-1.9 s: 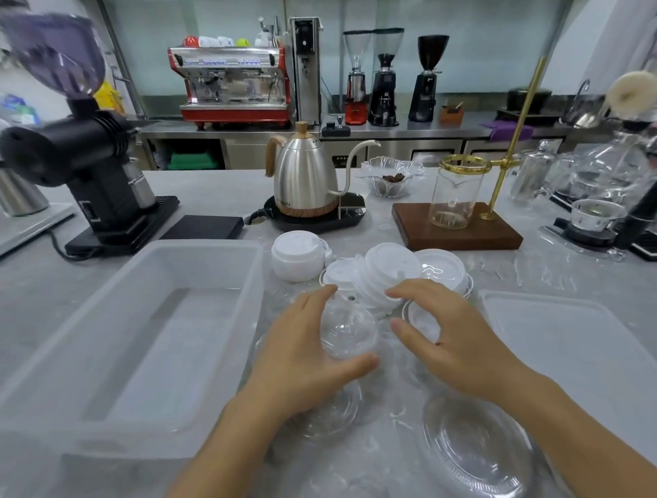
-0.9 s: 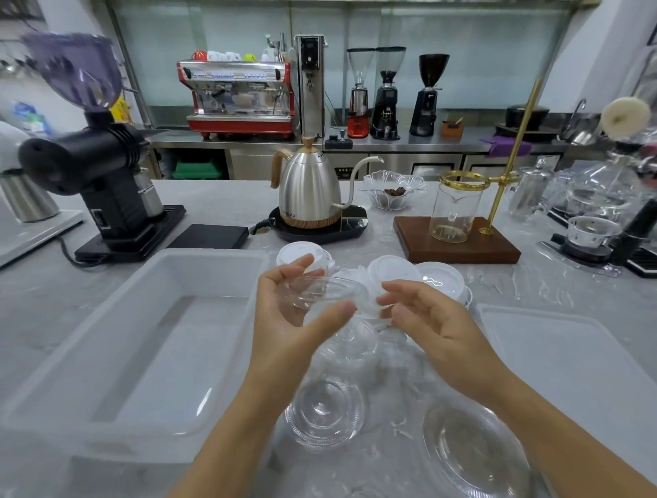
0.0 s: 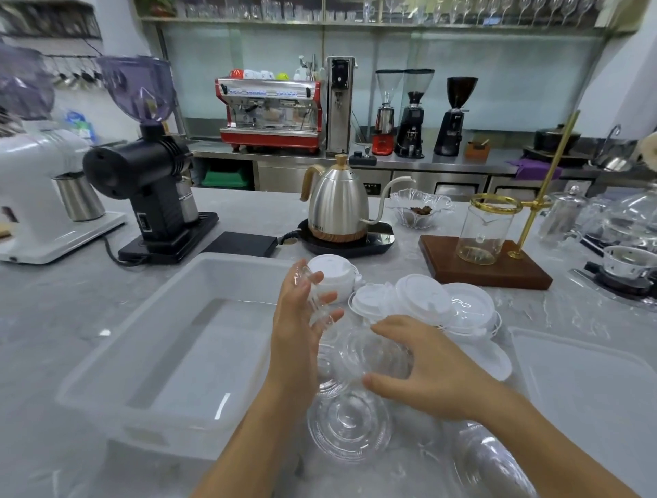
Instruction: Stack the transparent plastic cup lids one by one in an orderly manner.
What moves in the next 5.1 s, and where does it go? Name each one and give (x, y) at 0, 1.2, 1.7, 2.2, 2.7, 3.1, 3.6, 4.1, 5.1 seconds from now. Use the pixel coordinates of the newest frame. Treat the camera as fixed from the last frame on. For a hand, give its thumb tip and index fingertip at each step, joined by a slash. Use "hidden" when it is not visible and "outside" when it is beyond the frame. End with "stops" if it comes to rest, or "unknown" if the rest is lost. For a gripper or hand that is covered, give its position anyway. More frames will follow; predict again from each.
stack of clear plastic lids: (312, 306) (371, 318) (328, 307) (322, 309) (328, 310) (372, 315) (346, 318) (345, 314) (350, 321)
clear plastic lid: (372, 356) (379, 319) hidden hidden hidden hidden hidden hidden hidden
clear plastic lid: hidden hidden (375, 358) (379, 362) (390, 316) (381, 318) hidden hidden hidden
clear plastic lid: hidden hidden hidden hidden (380, 365) (380, 365) (380, 365) (380, 368) (380, 309)
left hand: (317, 280)/(317, 256) (389, 320)/(378, 273) (330, 288)/(338, 262) (309, 280)/(330, 260) (328, 282)/(336, 261) (384, 320)/(373, 271) (358, 300)/(348, 267) (359, 299)/(339, 265) (354, 288)/(354, 268)
right hand: (363, 376)/(365, 317) (368, 370)/(382, 281) (364, 372)/(360, 317) (364, 396)/(363, 339) (385, 351)/(391, 291) (379, 357)/(385, 287) (380, 337)/(381, 294) (360, 400)/(362, 334) (375, 351)/(384, 285)

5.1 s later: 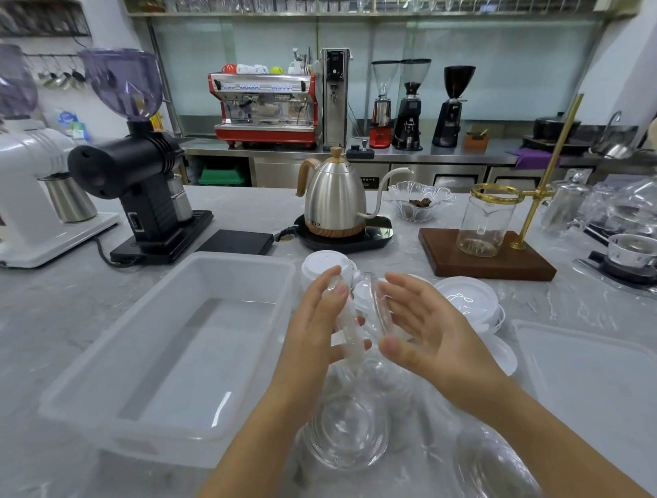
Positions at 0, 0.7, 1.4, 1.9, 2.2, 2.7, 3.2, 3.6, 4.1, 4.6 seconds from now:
stack of clear plastic lids: (347, 320) (332, 317) (346, 322) (384, 339) (345, 321) (327, 315) (347, 325) (360, 331) (327, 318) (355, 326)
clear plastic lid: hidden (388, 361) (405, 326) (398, 342) hidden hidden hidden hidden hidden hidden
clear plastic lid: hidden hidden hidden hidden (390, 369) (388, 368) (389, 324) (373, 332) hidden hidden
clear plastic lid: hidden hidden hidden hidden hidden hidden hidden (400, 372) (397, 373) (373, 325)
left hand: (350, 286)/(350, 264) (345, 287)/(348, 266) (369, 294)/(356, 265) (414, 333)/(397, 296) (360, 301)/(360, 275) (346, 294)/(338, 264) (369, 304)/(361, 274) (390, 324)/(383, 291) (346, 300)/(345, 285) (376, 310)/(370, 286)
right hand: (374, 351)/(382, 282) (365, 388)/(363, 322) (375, 383)/(382, 280) (360, 437)/(375, 296) (367, 388)/(378, 284) (367, 398)/(370, 317) (371, 368)/(380, 276) (358, 392)/(365, 284) (380, 407)/(363, 338) (367, 372)/(377, 279)

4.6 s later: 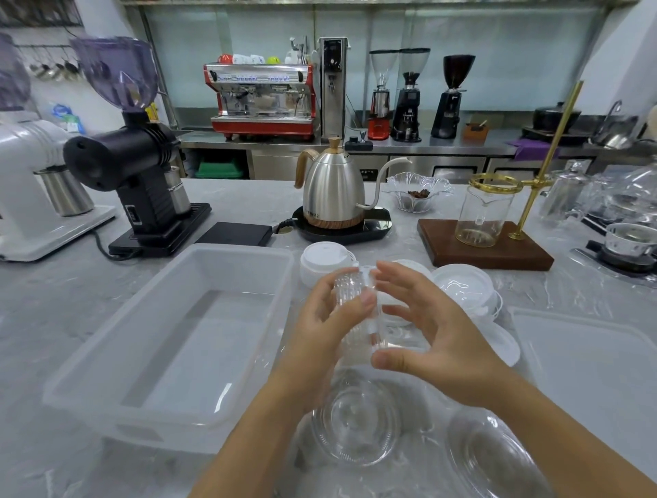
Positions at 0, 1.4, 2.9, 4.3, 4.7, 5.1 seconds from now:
stack of clear plastic lids: (354, 314) (333, 309) (323, 304) (352, 310) (334, 300) (314, 288)
clear plastic lid: (355, 421) (394, 362) hidden hidden hidden hidden
clear plastic lid: (327, 363) (327, 363) (327, 363) (365, 309) hidden hidden
left hand: (375, 299)/(369, 276) (352, 288)/(343, 273) (343, 281)/(326, 257) (380, 308)/(356, 265) (367, 301)/(333, 260) (353, 290)/(308, 251)
right hand: (366, 359)/(376, 269) (405, 412)/(382, 317) (355, 410)/(339, 365) (371, 328)/(359, 280) (381, 324)/(367, 292) (335, 370)/(333, 336)

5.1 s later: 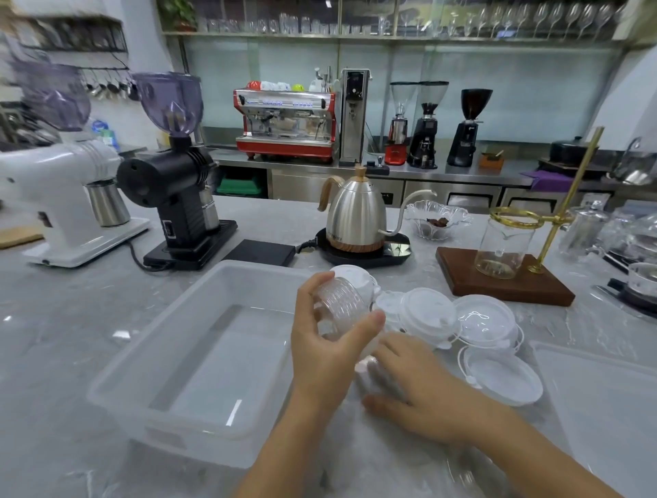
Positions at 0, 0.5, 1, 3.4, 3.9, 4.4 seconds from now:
stack of clear plastic lids: (346, 312) (349, 319) (374, 347) (371, 353) (383, 355) (392, 368)
clear plastic lid: (378, 377) (399, 391) (449, 352) (387, 354) hidden hidden
left hand: (383, 317)/(341, 276) (381, 316)/(347, 278) (399, 335)/(387, 303) (401, 334)/(418, 332) (386, 333)/(408, 321) (394, 345)/(419, 342)
right hand: (359, 393)/(357, 359) (377, 421)/(368, 356) (429, 339)/(432, 314) (371, 401)/(366, 327) (413, 339)/(381, 314) outside/(463, 415)

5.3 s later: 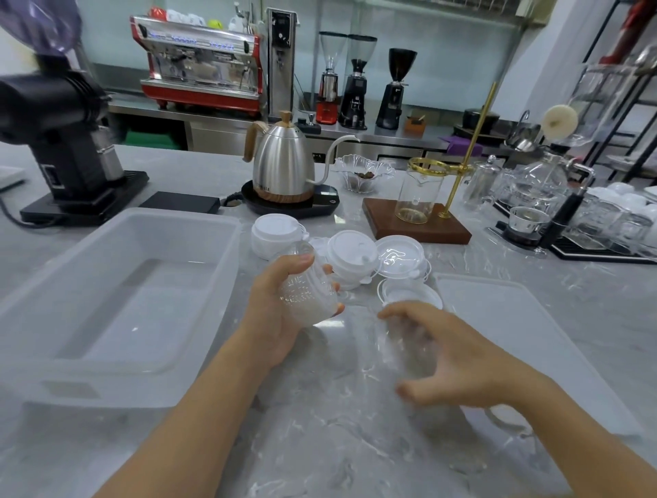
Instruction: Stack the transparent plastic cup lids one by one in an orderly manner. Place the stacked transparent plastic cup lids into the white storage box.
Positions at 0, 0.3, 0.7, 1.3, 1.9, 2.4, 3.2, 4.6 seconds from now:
stack of clear plastic lids: (307, 290) (306, 282) (316, 280) (334, 284) (335, 291) (355, 276) (326, 220) (146, 260)
clear plastic lid: (409, 347) (386, 254) (351, 271) (355, 280) hidden hidden hidden hidden
left hand: (316, 265)/(330, 262) (319, 261)/(334, 258) (346, 277)/(328, 248) (358, 298)/(344, 252) (353, 302)/(343, 232) (355, 282)/(341, 245) (325, 224)/(289, 196) (100, 226)/(120, 254)
right hand: (401, 392)/(376, 319) (372, 275)/(363, 220) (340, 300)/(340, 235) (333, 330)/(324, 249) (347, 266)/(328, 244) (367, 255)/(340, 250) (345, 207)/(327, 223) (158, 237)/(181, 246)

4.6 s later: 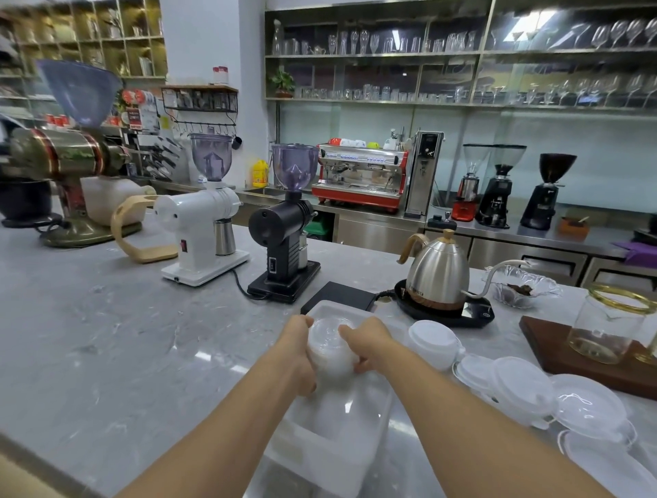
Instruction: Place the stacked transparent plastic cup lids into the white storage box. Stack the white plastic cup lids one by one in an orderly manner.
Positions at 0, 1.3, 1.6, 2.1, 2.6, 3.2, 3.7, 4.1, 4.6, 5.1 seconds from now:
white plastic lid: (521, 382) (521, 382) (521, 382) (521, 382) (521, 382) (519, 375) (478, 392) (473, 397) (471, 397) (499, 385)
white plastic lid: (586, 404) (586, 404) (586, 404) (586, 404) (586, 404) (586, 404) (586, 404) (572, 403) (594, 382) (483, 403)
left hand: (317, 319)/(324, 342) (314, 325)/(324, 351) (317, 308)/(305, 331) (451, 321)/(456, 320) (482, 381)/(489, 375) (462, 359)/(475, 361) (460, 352)/(489, 352) (457, 355)/(488, 361) (455, 355)/(486, 360) (464, 354)/(490, 360)
right hand: (340, 328)/(351, 338) (348, 329)/(354, 339) (356, 297)/(365, 308) (502, 300)/(502, 312) (528, 392)/(549, 358) (514, 391)/(536, 355) (487, 415)/(487, 373) (556, 419)/(568, 389) (603, 385)/(598, 380) (545, 392)/(536, 374)

